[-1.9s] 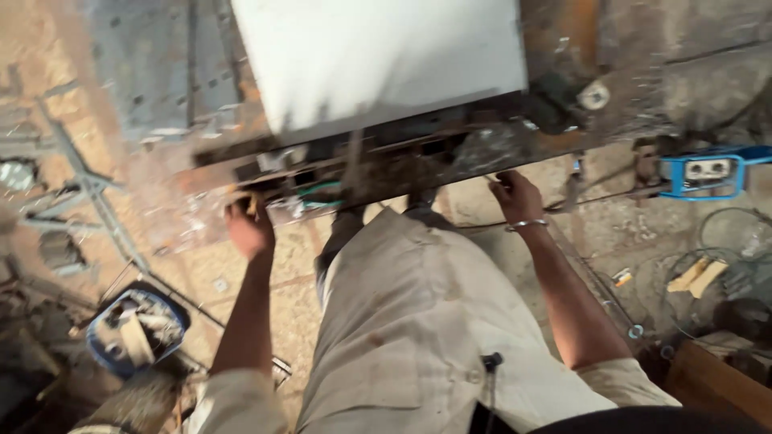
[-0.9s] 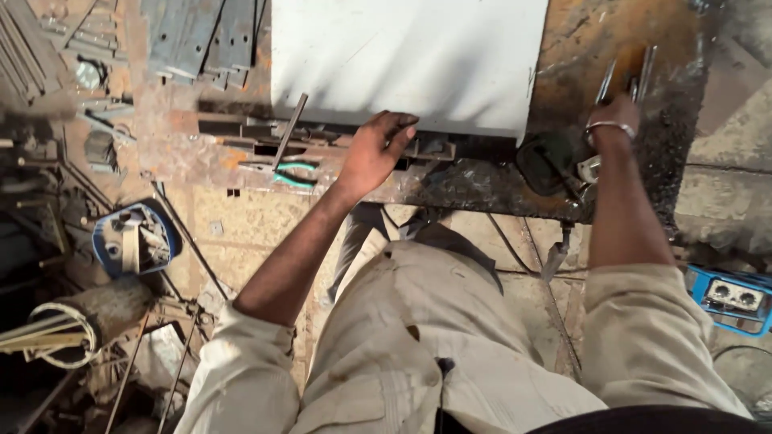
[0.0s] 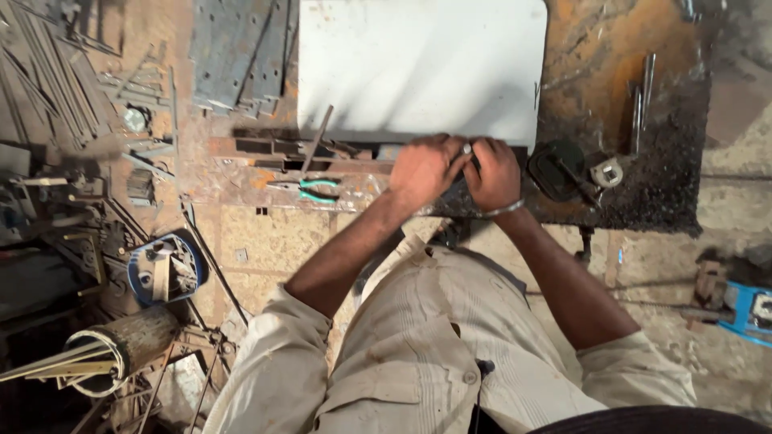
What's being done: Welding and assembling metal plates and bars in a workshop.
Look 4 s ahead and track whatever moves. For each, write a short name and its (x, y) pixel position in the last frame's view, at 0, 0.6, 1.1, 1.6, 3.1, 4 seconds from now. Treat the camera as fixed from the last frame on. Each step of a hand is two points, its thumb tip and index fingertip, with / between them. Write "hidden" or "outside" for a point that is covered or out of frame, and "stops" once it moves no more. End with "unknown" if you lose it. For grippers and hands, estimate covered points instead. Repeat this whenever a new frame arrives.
small rectangular metal piece: hidden (516, 186) (498, 190) (485, 198) (518, 190) (567, 215)
left hand: (468, 157)/(459, 145) (465, 166)/(464, 153) (470, 172)/(452, 165) (463, 177)/(441, 176) (462, 173)/(464, 161) (467, 184)/(463, 142)
right hand: (465, 159)/(471, 147) (511, 193)/(525, 178) (494, 197)/(505, 183) (476, 208)/(483, 196) (502, 207)/(512, 192) (499, 211)/(515, 194)

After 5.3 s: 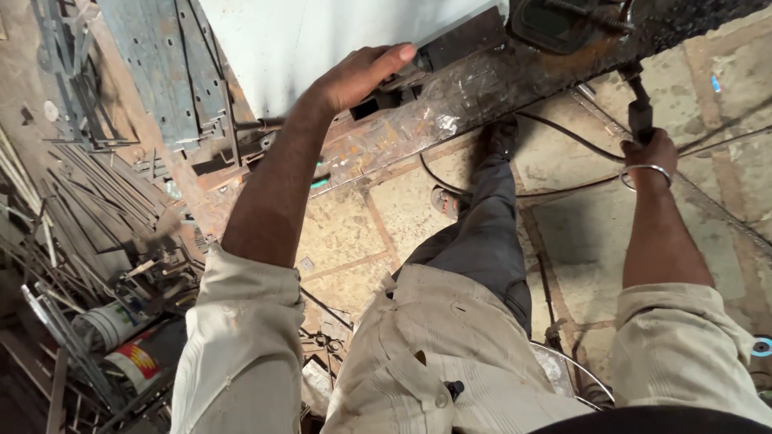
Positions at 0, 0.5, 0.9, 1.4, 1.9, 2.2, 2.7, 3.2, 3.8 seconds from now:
welding torch: (641, 118) (636, 173) (555, 174) (474, 136) (467, 127) (466, 126) (464, 127) (465, 125) (500, 119)
short round steel rod: (414, 60) (397, 59) (393, 55) (391, 49) (394, 48) (393, 48) (391, 49) (391, 48) (401, 48)
left hand: (409, 53)/(403, 45) (407, 92)/(388, 61) (392, 71)/(383, 65) (390, 70)/(383, 60) (390, 68)/(384, 60) (390, 69)/(385, 61) (391, 72)/(388, 53) (387, 71)/(387, 57) (387, 73)/(387, 67)
right hand: (622, 140)/(647, 136) (614, 182)/(633, 173) (539, 188)/(548, 162) (468, 144)/(475, 148) (466, 131)/(472, 150) (465, 130)/(469, 147) (463, 131)/(471, 153) (462, 129)/(476, 152) (498, 130)/(499, 147)

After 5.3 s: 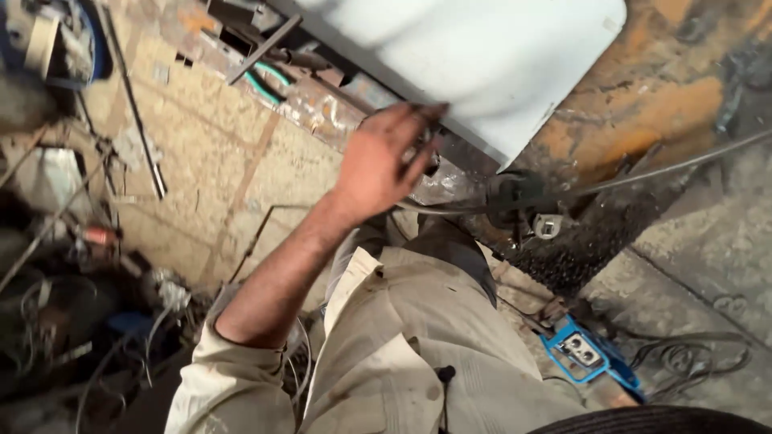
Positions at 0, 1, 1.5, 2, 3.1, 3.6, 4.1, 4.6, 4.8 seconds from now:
welding torch: hidden hidden hidden (548, 72) (521, 73) (521, 71) (528, 69) (531, 80) (535, 85)
left hand: (436, 140)/(441, 107) (617, 221)/(615, 212) (527, 234)/(495, 238) (508, 230)/(474, 233) (519, 225)/(486, 232) (519, 225)/(485, 230) (518, 231)/(486, 235) (521, 235)/(486, 240) (515, 238)/(481, 241)

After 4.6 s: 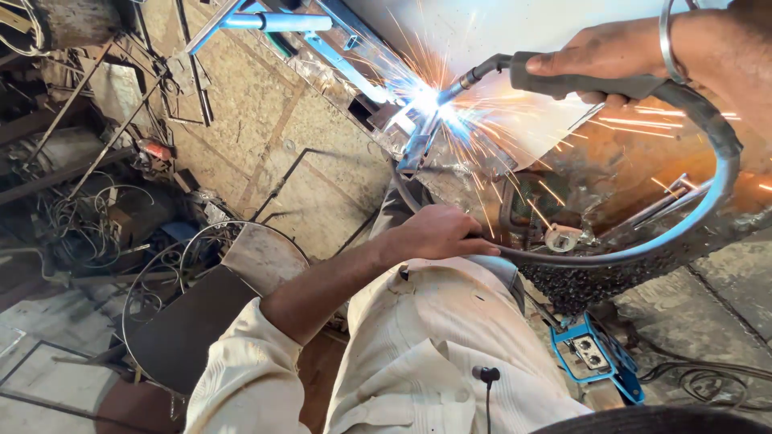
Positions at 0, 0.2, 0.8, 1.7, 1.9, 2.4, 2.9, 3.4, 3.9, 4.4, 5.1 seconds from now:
welding torch: (550, 75) (554, 82) (559, 110) (553, 142) (550, 149) (547, 162) (539, 182) (517, 199) (494, 222) (481, 231) (462, 238)
left hand: (494, 255)/(464, 247) (488, 256)/(458, 247) (466, 265)/(437, 249) (440, 275)/(411, 257) (435, 275)/(408, 257) (422, 273)/(399, 257) (402, 273)/(378, 252) (370, 272)/(357, 255) (336, 259)/(324, 240) (322, 259)/(316, 235) (307, 228)/(305, 203)
right hand: (527, 71)/(572, 99) (530, 82)/(577, 110) (541, 104)/(574, 138) (547, 136)/(562, 169) (545, 143)/(552, 171) (544, 155)/(544, 181) (535, 173)/(536, 204) (519, 191)/(510, 214) (497, 213)/(483, 226) (487, 219)/(474, 230) (469, 226)/(457, 234)

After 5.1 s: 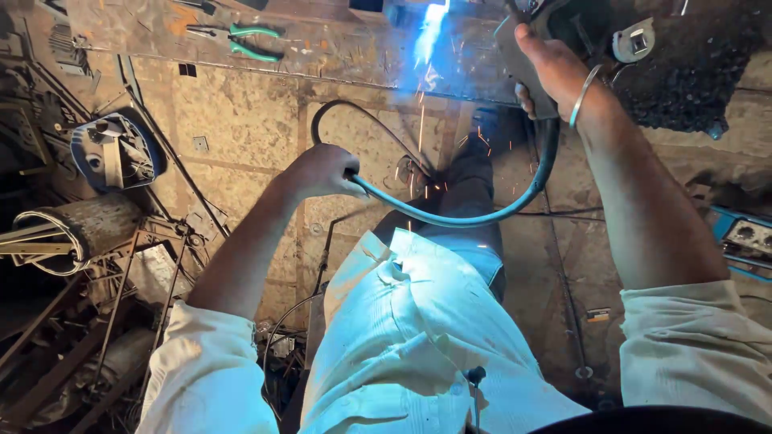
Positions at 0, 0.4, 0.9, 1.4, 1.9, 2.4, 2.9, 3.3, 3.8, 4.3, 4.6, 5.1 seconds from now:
welding torch: (522, 60) (519, 66) (514, 74) (510, 82) (504, 84) (499, 87) (499, 87) (495, 91) (608, 83) (567, 141) (425, 139) (411, 122)
left hand: (362, 199)/(347, 180) (352, 197)/(339, 179) (346, 201)/(330, 183) (342, 201)/(325, 186) (338, 209)/(323, 192) (334, 215)/(317, 199) (333, 216)/(314, 202) (329, 218)/(313, 203) (345, 203)/(328, 189) (383, 156)/(379, 138) (385, 110)/(385, 92) (391, 100)/(384, 82)
right hand: (521, 27)/(514, 72) (518, 34)/(510, 77) (517, 43)/(505, 85) (513, 53)/(503, 85) (510, 58)/(500, 92) (506, 61)/(496, 93) (505, 61)/(493, 93) (499, 65)/(487, 91) (661, 79)/(584, 92) (576, 166)/(539, 139) (420, 163)/(443, 154) (396, 134)/(427, 130)

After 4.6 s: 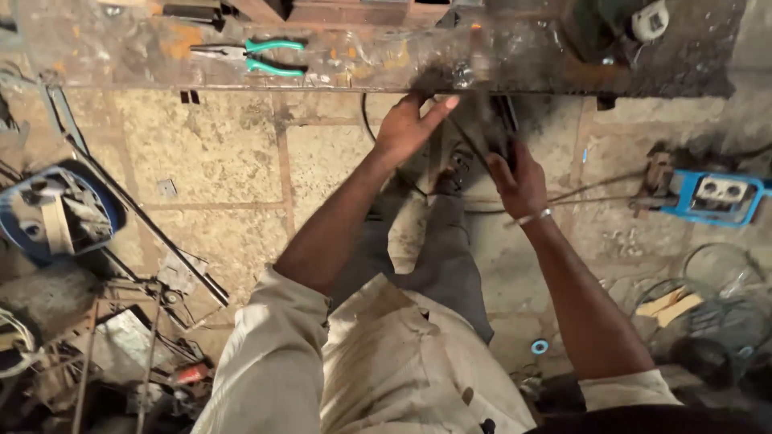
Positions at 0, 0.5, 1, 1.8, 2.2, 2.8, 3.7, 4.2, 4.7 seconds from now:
welding torch: (492, 130) (474, 115) (467, 90) (458, 90) (462, 88) (466, 102) (469, 94) stops
left hand: (453, 104)/(435, 89) (462, 92)/(429, 80) (457, 80)/(422, 73) (450, 74)/(435, 84) (453, 75)/(428, 94) (461, 88)/(425, 98) (461, 83)/(426, 77) stops
right hand: (496, 153)/(506, 143) (465, 128)/(487, 122) (454, 100)/(482, 106) (447, 96)/(476, 105) (451, 96)/(478, 105) (459, 102)/(479, 111) (463, 96)/(480, 109) stops

